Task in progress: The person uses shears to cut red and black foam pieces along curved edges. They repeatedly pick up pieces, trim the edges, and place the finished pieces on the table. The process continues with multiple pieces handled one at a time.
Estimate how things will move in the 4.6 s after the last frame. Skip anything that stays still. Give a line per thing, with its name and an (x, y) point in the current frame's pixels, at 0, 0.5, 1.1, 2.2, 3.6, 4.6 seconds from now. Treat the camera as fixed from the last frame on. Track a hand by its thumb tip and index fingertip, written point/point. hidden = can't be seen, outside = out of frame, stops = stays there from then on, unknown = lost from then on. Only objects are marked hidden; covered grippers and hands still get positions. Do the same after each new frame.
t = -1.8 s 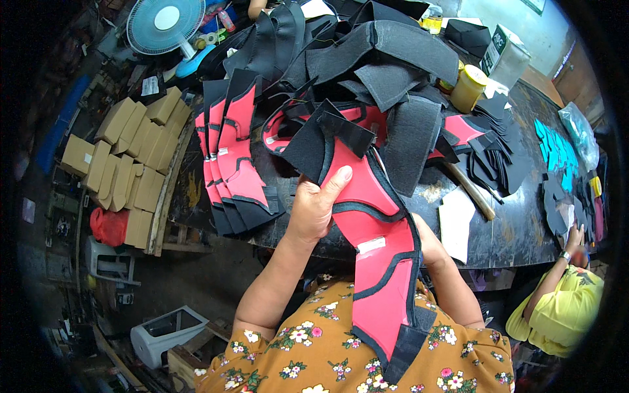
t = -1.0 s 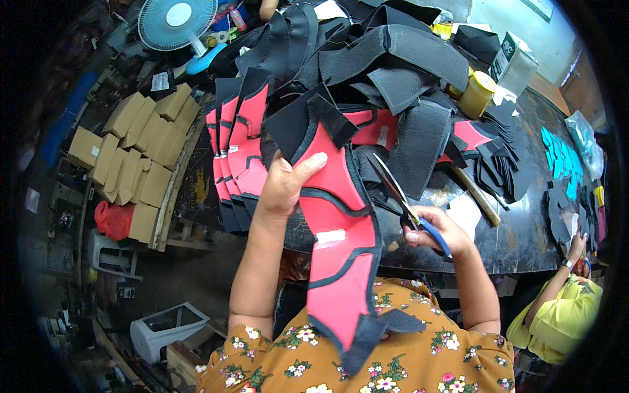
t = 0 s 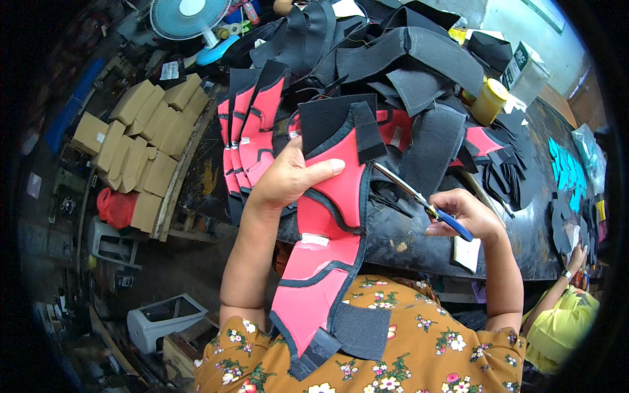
blue-handled shears: (430, 209) (431, 196) (467, 170) (415, 221) (440, 164) (422, 231)
red and black foam piece: (326, 236) (251, 137) (263, 137) stops
red and black foam piece: (395, 131) (395, 131) (395, 131) (415, 191) (352, 132) (347, 85)
red and black foam piece: hidden hidden hidden (432, 96) (423, 119) (423, 119)
left hand: (341, 167)/(342, 123) (255, 86)/(235, 49) (271, 151)/(266, 128) (460, 173)/(448, 137) (329, 71)/(326, 51) (340, 148)/(345, 133)
right hand: (426, 235)/(440, 226) (420, 220)/(435, 218) (450, 185)/(466, 187) (418, 245)/(426, 229) (435, 203)/(417, 188) (451, 252)/(413, 265)

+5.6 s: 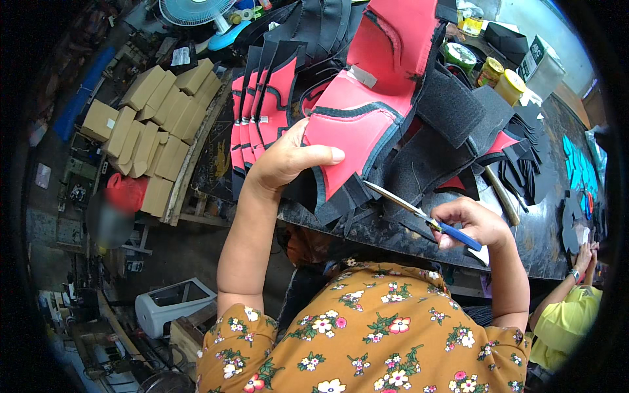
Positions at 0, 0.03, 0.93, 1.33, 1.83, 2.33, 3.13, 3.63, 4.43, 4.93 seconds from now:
blue-handled shears: (430, 222) (431, 222) (421, 193) (421, 201) (440, 220) (440, 211) (423, 209) (437, 224) (432, 218) (430, 227)
red and black foam piece: (378, 84) (379, 84) (355, 62) (350, 72) (371, 102) (362, 142) (371, 194) (391, 198) (390, 209) (390, 231)
left hand: (341, 151)/(353, 127) (340, 151)/(353, 127) (371, 148)/(365, 120) (379, 157)/(376, 141) (401, 182)/(402, 169) (337, 126)/(334, 110) (351, 167)/(358, 161) (374, 173)/(378, 163) (378, 182)/(384, 169) (377, 176)/(375, 152)
right hand: (435, 249)/(442, 239) (435, 248)/(442, 238) (412, 225)/(414, 216) (406, 225)/(402, 213) (420, 214)/(407, 188) (427, 233)/(417, 227) (424, 248)/(417, 239) (425, 249)/(427, 242) (419, 241)/(421, 234) (413, 250)/(411, 233)

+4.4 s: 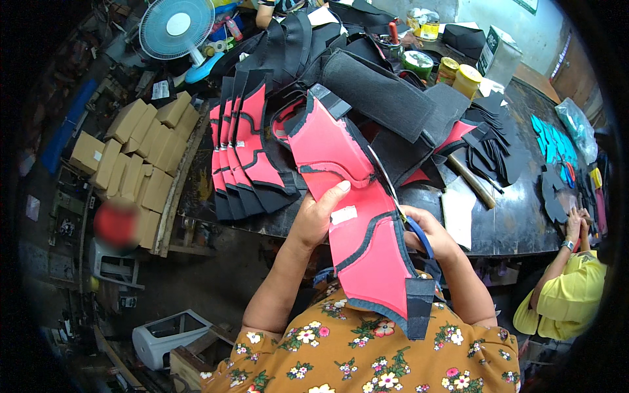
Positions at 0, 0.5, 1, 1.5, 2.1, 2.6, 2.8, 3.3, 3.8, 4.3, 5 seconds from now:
blue-handled shears: (401, 213) (401, 222) (399, 209) (405, 186) (397, 188) (401, 183) (401, 182) (400, 187) (389, 182) (410, 185) (398, 195)
red and black foam piece: (359, 209) (367, 229) (386, 219) (407, 192) (344, 173) (327, 154) (327, 147) (319, 155) (263, 113) (270, 143) (266, 131)
left hand: (343, 187)/(349, 175) (341, 180)/(338, 160) (347, 168)/(345, 144) (361, 161)/(358, 141) (320, 141)/(318, 118) (314, 138)/(313, 116) (316, 137)/(317, 117) (314, 142)/(313, 117) (249, 85)/(242, 52) (268, 154)/(264, 118) (260, 141)/(254, 126)
right hand: (392, 236)/(394, 230) (388, 245)/(384, 230) (391, 234)/(379, 220) (389, 227)/(382, 207) (398, 214)/(401, 212) (403, 204)/(408, 202) (401, 204)/(408, 201) (398, 209)/(410, 203) (383, 204)/(394, 200) (404, 205)/(409, 203) (393, 217)/(402, 213)

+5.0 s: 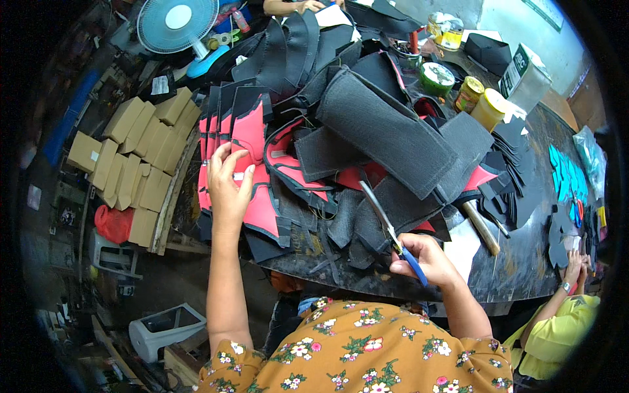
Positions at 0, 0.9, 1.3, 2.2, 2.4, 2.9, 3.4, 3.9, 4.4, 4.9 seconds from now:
blue-handled shears: (397, 245) (411, 216) (403, 209) (384, 207) (385, 209) (385, 210) (387, 206) (432, 186) (464, 144) (452, 142)
red and black foam piece: (252, 175) (217, 181) stops
red and black foam piece: (385, 133) (340, 138) (330, 149) (301, 164) (295, 165) (298, 165) (301, 163) (362, 123) (377, 91) (389, 81)
left hand: (252, 168)/(245, 152) (299, 140)/(318, 105) (292, 153)/(312, 126) (272, 153)/(257, 120) (267, 155)/(251, 123) (265, 158)/(248, 129) (255, 153)/(244, 124) (300, 137)/(308, 95) (376, 83)/(368, 84) (368, 49)/(370, 72)
right hand: (387, 270)/(399, 264) (415, 233)/(401, 243) (401, 223)/(396, 234) (380, 228)/(381, 233) (377, 232)/(382, 235) (384, 230)/(381, 231) (376, 233)/(383, 228) (453, 197)/(398, 184) (479, 168)/(434, 166) (441, 153)/(428, 165)

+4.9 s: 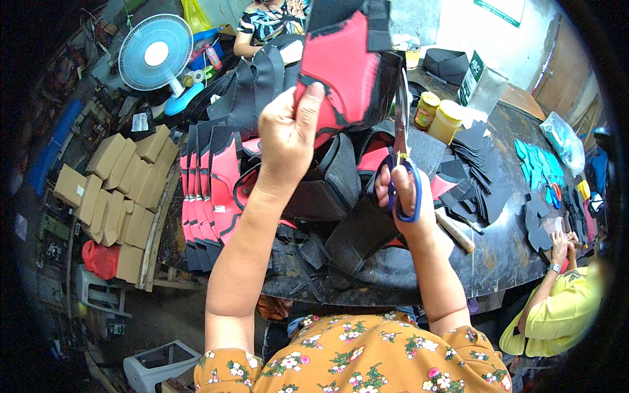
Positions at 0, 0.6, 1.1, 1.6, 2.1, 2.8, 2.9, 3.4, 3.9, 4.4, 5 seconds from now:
blue-handled shears: (402, 155) (423, 170) (402, 180) (379, 180) (391, 155) (339, 196) (335, 201) (303, 210) (291, 229) (293, 228) (309, 228)
red and black foam piece: (334, 113) (322, 118) (295, 152) (295, 166) (298, 187) (302, 240) (299, 241) (242, 233) (241, 240) (247, 244) (259, 236)
left hand: (316, 88)/(321, 106) (335, 54)/(333, 62) (285, 81)/(296, 84) (268, 100)/(281, 108) (265, 139)/(269, 132) (270, 259)/(261, 231) (242, 228)/(261, 219) (213, 191)/(206, 171) (207, 200)/(194, 171) (211, 200)/(199, 170) (224, 199)/(208, 171)
right hand: (391, 166)/(383, 179) (452, 182)/(405, 208) (432, 194)/(383, 226) (416, 190)/(353, 229) (401, 164)/(373, 192) (320, 238)/(332, 227) (316, 248)/(324, 230) (310, 220)/(305, 241) (290, 247)/(298, 258) (293, 249)/(294, 255) (297, 256)/(326, 234)

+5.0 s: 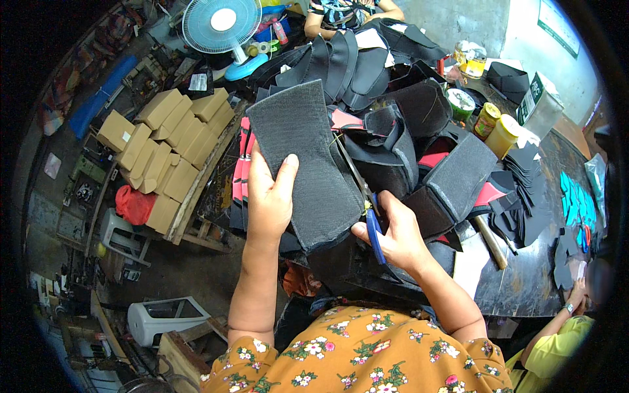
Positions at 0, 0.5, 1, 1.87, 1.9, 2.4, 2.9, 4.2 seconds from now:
blue-handled shears: (368, 204) (390, 198) (442, 173) (448, 258) (443, 263) (440, 247) (439, 245) (426, 253)
red and black foam piece: (319, 201) (312, 191) (369, 147) (403, 97) (405, 98) (417, 122) (397, 128) (367, 153)
left hand: (293, 158)/(281, 128) (276, 144)/(262, 132) (357, 205)/(374, 203) (385, 162)/(389, 133) (386, 161)/(390, 135) (374, 178)/(385, 155) (370, 175)/(382, 149) (388, 208)/(388, 190)
right hand: (351, 230)/(381, 215) (372, 221)/(387, 222) (430, 203)/(416, 198) (439, 287)/(443, 270) (437, 293)/(444, 277) (439, 273)/(446, 261) (436, 269)/(447, 262) (408, 265)/(411, 262)

